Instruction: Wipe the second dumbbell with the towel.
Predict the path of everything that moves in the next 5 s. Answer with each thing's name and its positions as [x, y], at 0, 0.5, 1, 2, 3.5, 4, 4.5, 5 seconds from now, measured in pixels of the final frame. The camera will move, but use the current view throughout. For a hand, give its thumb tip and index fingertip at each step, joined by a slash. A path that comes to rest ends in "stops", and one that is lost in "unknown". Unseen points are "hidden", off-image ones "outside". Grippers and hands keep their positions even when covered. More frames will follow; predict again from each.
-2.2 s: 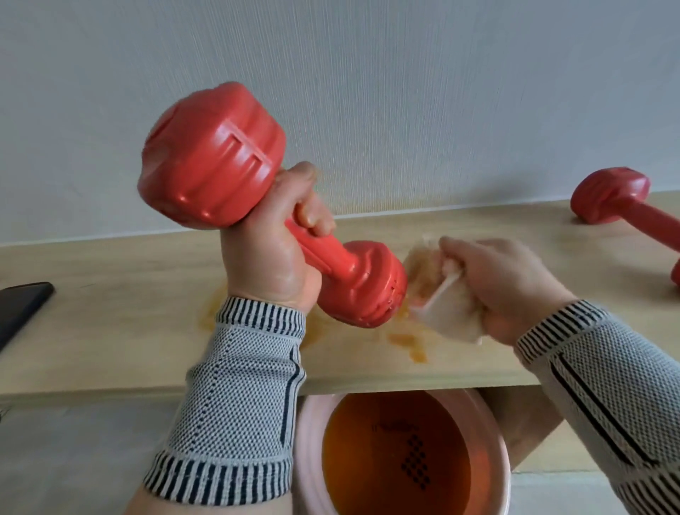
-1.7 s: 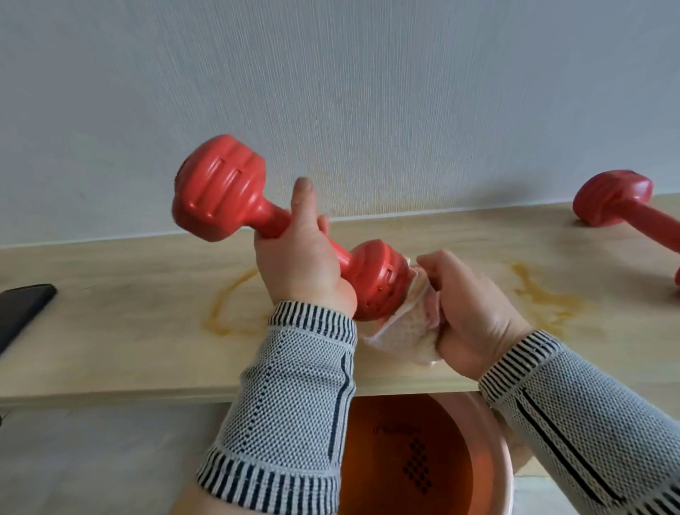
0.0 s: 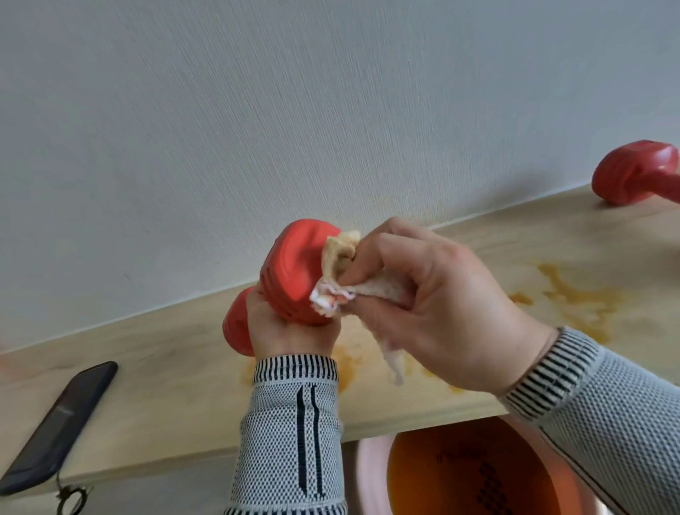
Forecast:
red dumbbell: hidden hidden [307, 289] [277, 283] [284, 284] [287, 280] [294, 283] [274, 277]
stained white and pink towel: [351, 285] [346, 299] [391, 265] [447, 307] [413, 322] [431, 347] [454, 342] [470, 295]
right hand: [347, 301]/[346, 290] [337, 323]/[342, 316] [364, 273]/[368, 258] [434, 251]/[422, 273] [390, 281]/[404, 288] [382, 297]/[395, 337] [401, 279]/[418, 297] [474, 238]/[429, 241]

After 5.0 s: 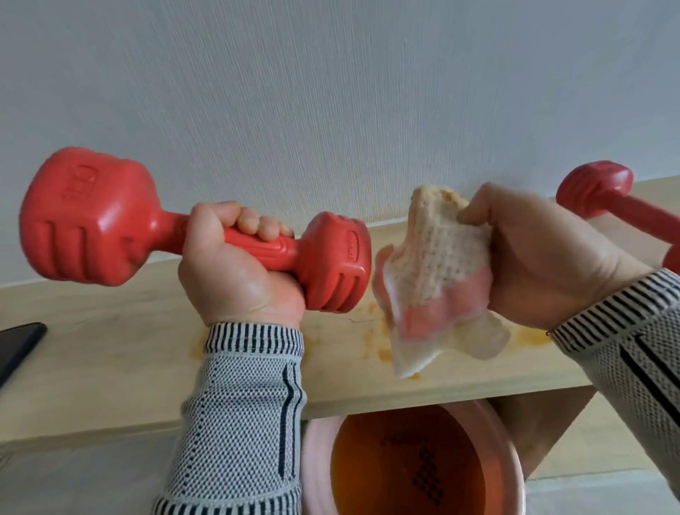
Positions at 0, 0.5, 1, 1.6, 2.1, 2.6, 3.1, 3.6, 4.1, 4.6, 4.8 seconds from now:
red dumbbell: [236, 242] [277, 245] [308, 247] [296, 249] [294, 248] [303, 250] [289, 253] [304, 232] [295, 248] [299, 249] [303, 248]
stained white and pink towel: [438, 281] [472, 322] [457, 333] [458, 321] [437, 338] [441, 341] [437, 336] [418, 338] [424, 324] stops
left hand: [241, 205]/[231, 228] [285, 209]/[278, 229] [317, 213]/[311, 230] [304, 215]/[300, 232] [300, 214]/[295, 233] [311, 219]/[305, 238] [297, 214]/[300, 233] [289, 139]/[347, 208] [281, 193]/[290, 222] [288, 194]/[294, 222] [294, 192]/[300, 221]
right hand: [449, 224]/[405, 224] [445, 230]/[464, 270] [452, 290]/[444, 287] [447, 225]/[436, 240] [405, 266]/[395, 282] [399, 242]/[380, 277] [391, 279]/[387, 274] [395, 289]/[377, 279] [436, 282]/[420, 285] [386, 285]/[397, 287] [389, 263]/[400, 282]

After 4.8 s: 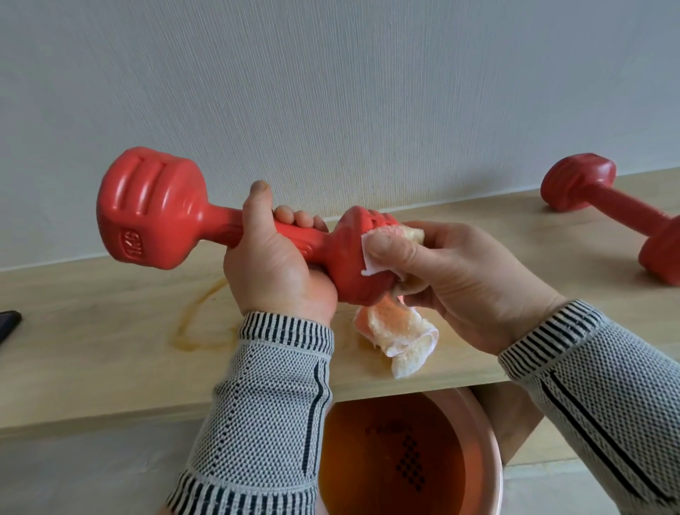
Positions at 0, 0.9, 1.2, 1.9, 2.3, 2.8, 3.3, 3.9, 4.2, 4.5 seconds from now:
red dumbbell: [278, 236] [287, 230] [285, 235] [292, 240] [293, 242] [288, 240] [271, 247] [278, 246] [274, 247] [268, 246]
left hand: [269, 178]/[274, 208] [283, 175]/[284, 203] [285, 185]/[282, 207] [292, 192]/[290, 211] [294, 195]/[290, 213] [290, 195]/[285, 213] [276, 202]/[268, 216] [283, 203]/[276, 219] [278, 205]/[271, 219] [276, 207]/[270, 223]
right hand: [361, 251]/[375, 271] [355, 281]/[371, 304] [360, 263]/[367, 286] [377, 251]/[375, 271] [373, 249]/[381, 266] [361, 250]/[379, 283] [365, 282]/[383, 292] [373, 235]/[385, 274] [348, 297]/[365, 292] [370, 239]/[359, 283]

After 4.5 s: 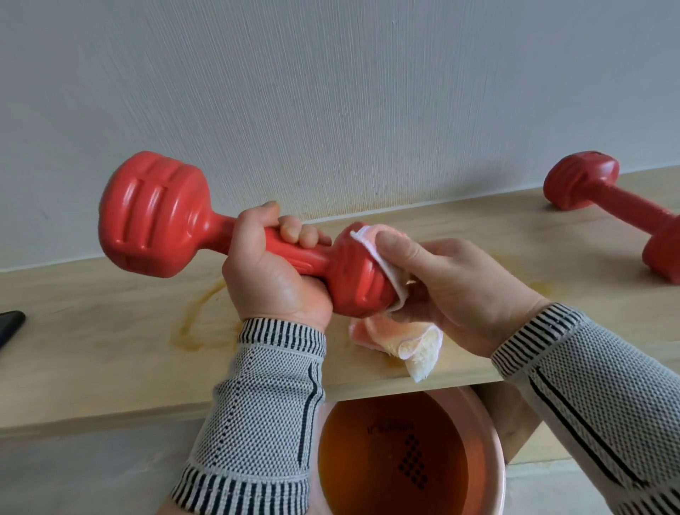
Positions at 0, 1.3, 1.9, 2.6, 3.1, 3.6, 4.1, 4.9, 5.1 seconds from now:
red dumbbell: [272, 245] [303, 244] [302, 243] [288, 247] [286, 250] [299, 236] [285, 254] stops
left hand: [280, 206]/[273, 222] [302, 192]/[304, 213] [306, 196]/[301, 212] [293, 204]/[284, 219] [295, 210]/[282, 223] [284, 175]/[299, 207] [287, 207]/[283, 225] [282, 205]/[276, 225] [287, 205]/[281, 223]
right hand: [374, 237]/[363, 282] [370, 291]/[382, 284] [390, 225]/[383, 245] [379, 250]/[387, 277] [385, 226]/[369, 269] [379, 282]/[359, 250] [377, 265]/[356, 251] [356, 264]/[355, 276] [378, 235]/[371, 285]

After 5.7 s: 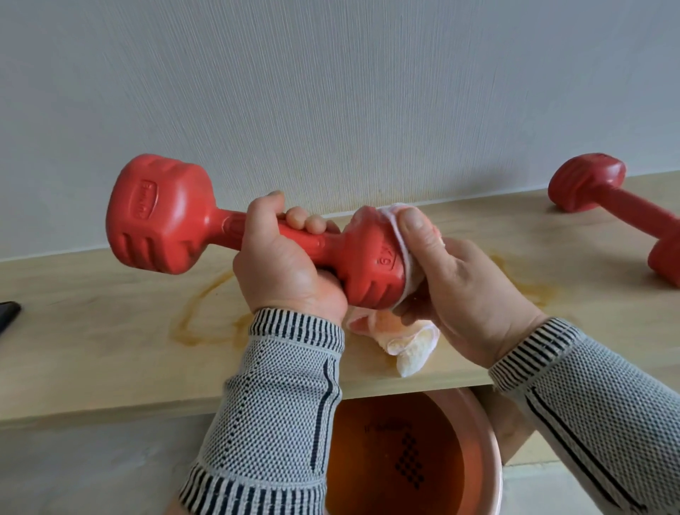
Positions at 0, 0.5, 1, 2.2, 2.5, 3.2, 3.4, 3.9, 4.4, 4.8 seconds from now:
red dumbbell: [283, 238] [296, 222] [299, 231] [293, 237] [294, 246] [297, 247] [286, 244] [296, 240] [300, 240] [292, 242]
stained white and pink towel: [399, 319] [390, 315] [402, 314] [395, 319] [399, 319] [406, 305] [397, 310] [397, 315] [399, 318] [408, 303]
left hand: [289, 191]/[281, 211] [290, 161]/[300, 191] [306, 183]/[301, 200] [300, 197]/[295, 208] [303, 206]/[295, 217] [308, 206]/[298, 216] [289, 201]/[289, 223] [298, 188]/[296, 207] [307, 194]/[302, 210] [302, 195]/[292, 211]
right hand: [405, 214]/[378, 281] [354, 295]/[373, 216] [397, 242]/[401, 264] [374, 275]/[361, 240] [391, 249]/[395, 270] [386, 226]/[369, 239] [370, 288]/[350, 259] [375, 295]/[376, 211] [383, 282]/[376, 223] [389, 258]/[377, 216]

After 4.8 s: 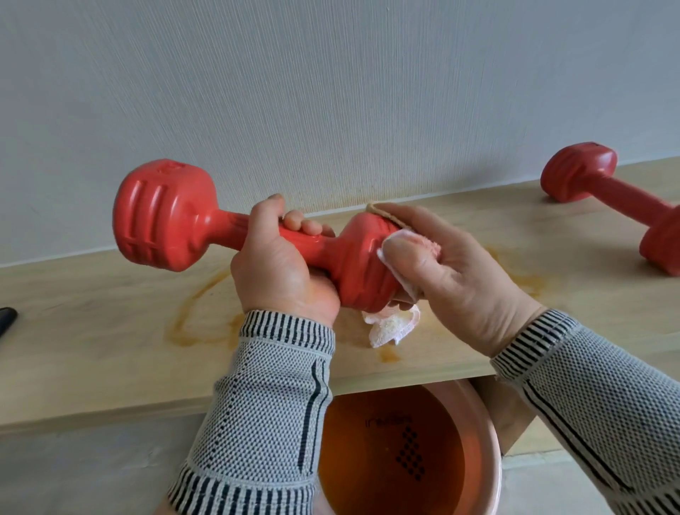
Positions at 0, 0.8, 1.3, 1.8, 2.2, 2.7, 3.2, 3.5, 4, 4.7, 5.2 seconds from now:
red dumbbell: [282, 240] [262, 237] [290, 233] [301, 237] [270, 215] [322, 225] [321, 231] [329, 224] [324, 215] [331, 222] [311, 222]
stained white and pink towel: [397, 297] [430, 255] [345, 242] [393, 265] [344, 231] [440, 256] [410, 193] [466, 204] [445, 264] [447, 274] [418, 278]
left hand: [290, 193]/[280, 209] [266, 204]/[259, 218] [289, 183]/[343, 212] [308, 186]/[299, 214] [315, 180]/[309, 207] [347, 181]/[328, 203] [311, 182]/[309, 209] [337, 177]/[324, 201] [352, 177]/[334, 192] [362, 158]/[334, 191] [329, 161]/[307, 198]
right hand: [376, 254]/[366, 212] [445, 176]/[443, 193] [347, 260]/[350, 277] [343, 224]/[356, 212] [334, 244]/[328, 234] [393, 197]/[381, 223] [408, 196]/[421, 150] [431, 148]/[378, 181] [387, 198]/[363, 227] [384, 217]/[357, 253] [375, 211]/[364, 237]

